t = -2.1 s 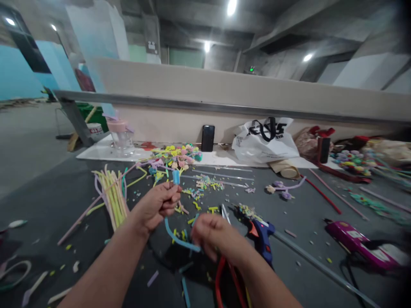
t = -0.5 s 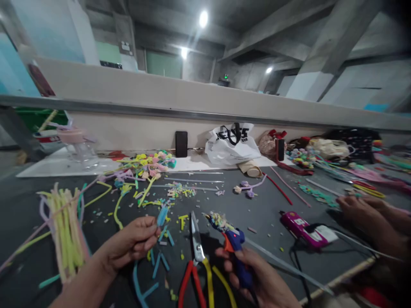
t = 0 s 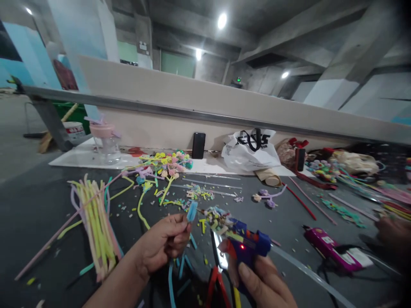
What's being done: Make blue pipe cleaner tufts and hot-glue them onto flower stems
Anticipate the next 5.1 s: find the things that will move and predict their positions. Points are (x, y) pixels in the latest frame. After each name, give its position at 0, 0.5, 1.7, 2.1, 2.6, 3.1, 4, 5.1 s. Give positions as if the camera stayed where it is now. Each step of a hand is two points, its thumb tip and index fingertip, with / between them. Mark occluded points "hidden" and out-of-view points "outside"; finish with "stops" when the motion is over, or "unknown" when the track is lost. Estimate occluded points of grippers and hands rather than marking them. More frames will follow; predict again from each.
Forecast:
blue pipe cleaner stem with tuft: (191, 213) (195, 213) (189, 209) (181, 203) (184, 205) (191, 211) (193, 213) (199, 226)
blue hot glue gun: (247, 243) (244, 246) (246, 243) (247, 234) (248, 239) stops
short blue pipe cleaner piece: hidden hidden hidden hidden hidden hidden (194, 228) (202, 223)
left hand: (189, 223)/(186, 231) (192, 217)/(186, 230) (190, 216)/(186, 225) (182, 212)/(179, 218) (183, 213)/(180, 220) (190, 218)/(185, 228) (195, 222)/(187, 230) (199, 232)/(195, 241)
right hand: (238, 266)/(232, 265) (238, 272)/(235, 243) (243, 252)/(232, 249) (254, 228)/(242, 232) (228, 243)/(227, 251) (200, 238)/(194, 241) (197, 229)/(199, 230) (210, 220)/(207, 224)

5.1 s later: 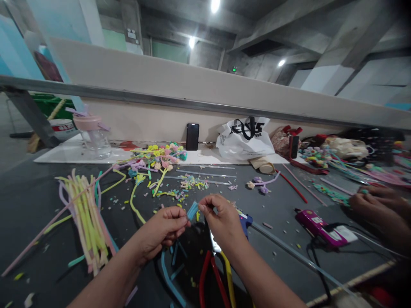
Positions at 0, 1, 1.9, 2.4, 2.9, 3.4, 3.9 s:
blue pipe cleaner stem with tuft: (191, 212) (193, 217) (193, 213) (183, 197) (182, 193) (186, 197) (185, 198)
left hand: (191, 217)/(187, 226) (191, 221)/(189, 230) (191, 218)/(187, 227) (182, 203)/(181, 211) (181, 202)/(179, 207) (188, 207)/(191, 210) (186, 209)/(179, 219)
right hand: (203, 206)/(200, 210) (203, 209)/(201, 210) (195, 216)/(197, 203) (203, 210)/(204, 206) (192, 208)/(192, 212) (184, 216)/(185, 232) (180, 231)/(175, 238)

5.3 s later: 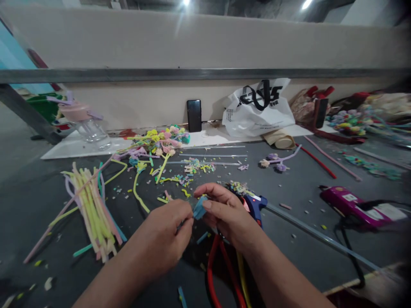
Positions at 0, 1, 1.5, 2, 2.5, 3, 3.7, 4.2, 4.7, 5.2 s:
blue pipe cleaner stem with tuft: (200, 209) (204, 207) (211, 212) (173, 176) (123, 158) (177, 195) (179, 206) (183, 206) (184, 209) (186, 211)
blue hot glue gun: (255, 205) (255, 205) (255, 205) (255, 205) (255, 205) (255, 205) (248, 206) (257, 218) (253, 237) (243, 239)
left hand: (191, 218)/(191, 231) (197, 216)/(199, 224) (202, 222)/(196, 233) (173, 195)/(169, 205) (146, 193)/(141, 196) (182, 208)/(179, 219) (188, 217)/(179, 228) (185, 215)/(178, 227) (173, 222)/(172, 235) (176, 226)/(176, 237)
right hand: (204, 201)/(198, 194) (207, 201)/(208, 198) (225, 217)/(232, 193) (236, 266)/(225, 235) (138, 287)/(125, 289) (273, 265)/(255, 241) (255, 216)/(259, 225) (257, 230)/(247, 222) (250, 271)/(240, 242) (242, 269)/(229, 236)

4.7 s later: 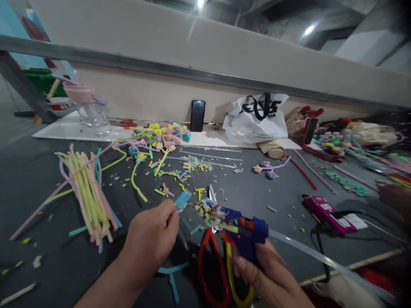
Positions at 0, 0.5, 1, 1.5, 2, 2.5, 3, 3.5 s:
blue hot glue gun: (244, 231) (235, 232) (234, 231) (246, 234) (242, 237) (238, 234) (241, 232) (245, 230)
left hand: (172, 213)/(169, 224) (174, 216)/(173, 226) (174, 217)/(173, 227) (175, 216)/(173, 227) (182, 216)/(178, 226) (179, 216)/(176, 229) (185, 208)/(177, 223) (188, 207)/(177, 223)
right hand: (239, 260)/(232, 236) (232, 258)/(223, 229) (232, 257)/(223, 231) (234, 254)/(228, 230) (234, 260)/(224, 237) (231, 255)/(223, 231) unknown

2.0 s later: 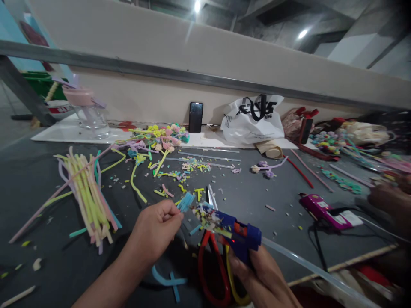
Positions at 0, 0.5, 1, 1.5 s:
left hand: (181, 215)/(178, 225) (179, 216)/(176, 229) (184, 207)/(177, 222) (187, 206)/(177, 222)

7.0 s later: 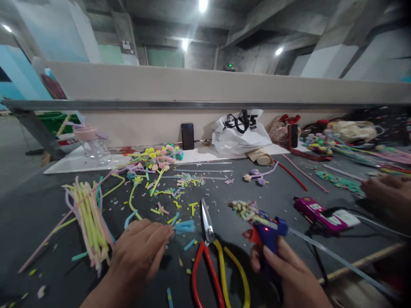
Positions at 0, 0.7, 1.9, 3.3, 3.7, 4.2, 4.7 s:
blue pipe cleaner stem with tuft: (184, 227) (182, 233) (181, 236) (127, 182) (126, 184) (138, 191) (159, 204)
blue hot glue gun: (266, 231) hidden (246, 223) stops
short blue pipe cleaner piece: hidden hidden hidden hidden hidden (170, 217) (161, 212)
left hand: (164, 235)/(172, 235) (162, 239)/(172, 236) (166, 242)/(174, 230) (128, 194)/(123, 208) (126, 195)/(121, 210) (135, 200)/(132, 214) (152, 215)/(152, 220)

